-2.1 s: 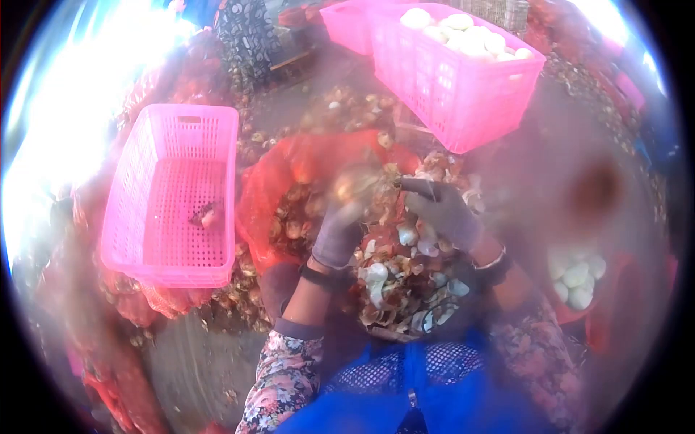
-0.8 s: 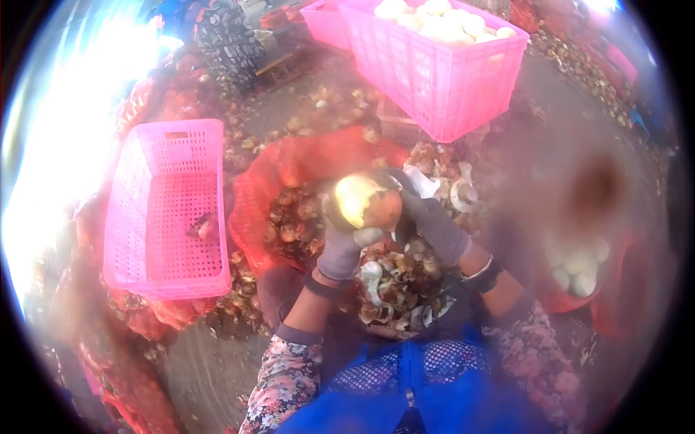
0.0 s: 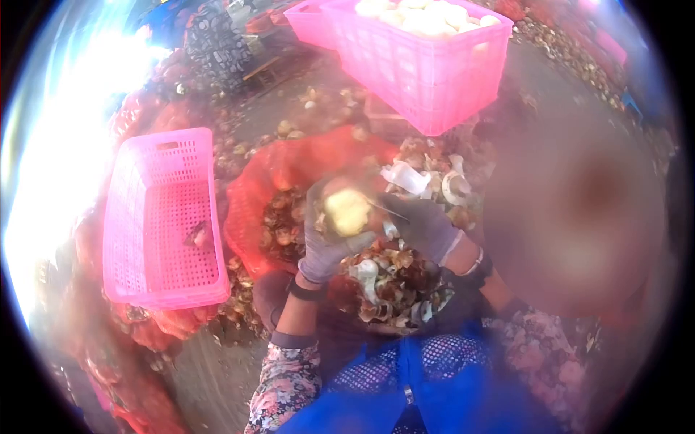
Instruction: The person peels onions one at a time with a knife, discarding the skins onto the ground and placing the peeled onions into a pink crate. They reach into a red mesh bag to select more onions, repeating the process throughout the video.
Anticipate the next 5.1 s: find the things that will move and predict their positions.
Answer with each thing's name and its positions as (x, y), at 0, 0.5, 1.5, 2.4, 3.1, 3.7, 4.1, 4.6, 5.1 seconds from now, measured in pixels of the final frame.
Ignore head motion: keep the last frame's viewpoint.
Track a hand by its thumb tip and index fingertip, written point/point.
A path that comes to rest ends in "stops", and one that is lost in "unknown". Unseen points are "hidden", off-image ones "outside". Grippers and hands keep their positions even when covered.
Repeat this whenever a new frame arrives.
onion: (347, 210) (363, 205) (360, 220) (354, 200) (372, 190) (358, 198) (367, 207) (357, 205) (374, 224)
small knife: (387, 209) (398, 204) hidden hidden hidden (391, 206) (388, 204) (405, 206) (431, 209)
left hand: (372, 236)/(339, 178) (390, 224)/(345, 177) (332, 224)/(363, 192) (343, 203)/(361, 186) (387, 222)/(357, 167) (381, 212)/(352, 177) (392, 220)/(349, 182) (333, 214)/(364, 197) (361, 237)/(391, 203)
right hand: (390, 213)/(380, 202) (395, 212)/(380, 190) (388, 233)/(368, 208) (419, 175)/(411, 162) (397, 186)/(385, 180) (396, 210)/(384, 188) (387, 199)/(383, 193) (389, 215)/(376, 194) (402, 222)/(394, 186)

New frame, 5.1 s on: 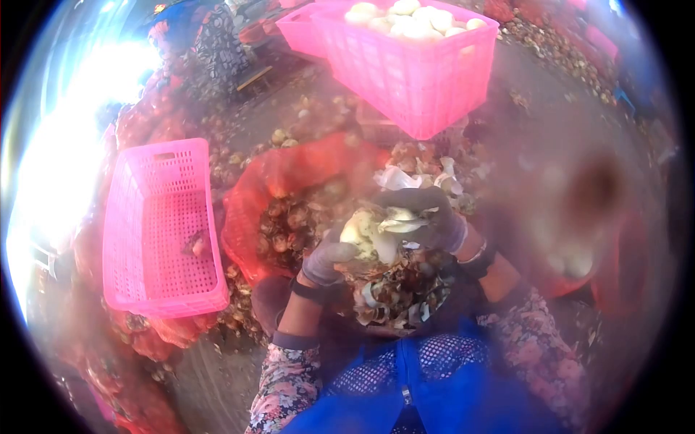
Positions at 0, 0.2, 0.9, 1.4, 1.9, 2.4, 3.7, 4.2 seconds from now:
onion: (362, 230) (369, 212) (362, 208) (378, 221) (365, 213) (372, 216) (377, 216) (666, 234)
small knife: (417, 214) (424, 214) hidden hidden (398, 212) hidden hidden hidden
left hand: (348, 243)/(379, 209) (375, 231)/(377, 199) (376, 223)/(362, 195) (390, 237)/(375, 200) (377, 231)/(360, 192) (384, 231)/(367, 194) (376, 230)/(372, 196) (340, 210)/(348, 187)
right hand: (388, 227)/(379, 192) (395, 217)/(388, 194) (399, 214)/(384, 183) (394, 199)/(393, 176) (396, 212)/(382, 179) (385, 211)/(379, 194) (391, 217)/(373, 220) (601, 162)/(592, 155)

